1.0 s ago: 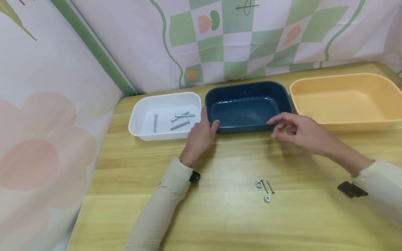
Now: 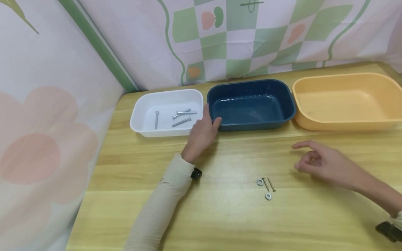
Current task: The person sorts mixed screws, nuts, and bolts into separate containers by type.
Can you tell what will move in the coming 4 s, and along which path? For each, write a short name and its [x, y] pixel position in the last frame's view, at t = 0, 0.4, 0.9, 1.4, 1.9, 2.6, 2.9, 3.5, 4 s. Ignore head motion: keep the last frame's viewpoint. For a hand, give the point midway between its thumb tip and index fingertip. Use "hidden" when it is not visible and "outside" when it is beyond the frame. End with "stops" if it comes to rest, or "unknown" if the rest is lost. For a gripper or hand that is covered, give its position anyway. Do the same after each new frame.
thin brass screw: [271, 185] [271, 185] [271, 185] [270, 183] [271, 181] [268, 178] [265, 160] [258, 118] [256, 113]
right hand: [302, 156] [295, 168] [286, 179] [280, 184] [283, 183] [279, 178] [276, 161] [269, 122] [265, 113]

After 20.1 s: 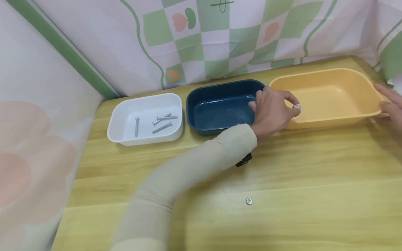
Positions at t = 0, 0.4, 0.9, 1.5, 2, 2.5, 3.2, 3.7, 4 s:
silver nut: [297, 107] [294, 108] [289, 111] [284, 114] stops
left hand: [307, 109] [304, 110] [306, 110] [301, 113] [282, 134] [250, 164] [229, 174] [241, 188] [248, 191]

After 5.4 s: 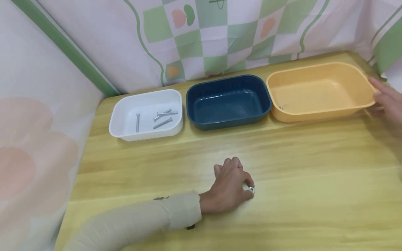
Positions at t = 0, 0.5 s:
silver nut: [252, 190] [271, 149]
left hand: [262, 190] [281, 151]

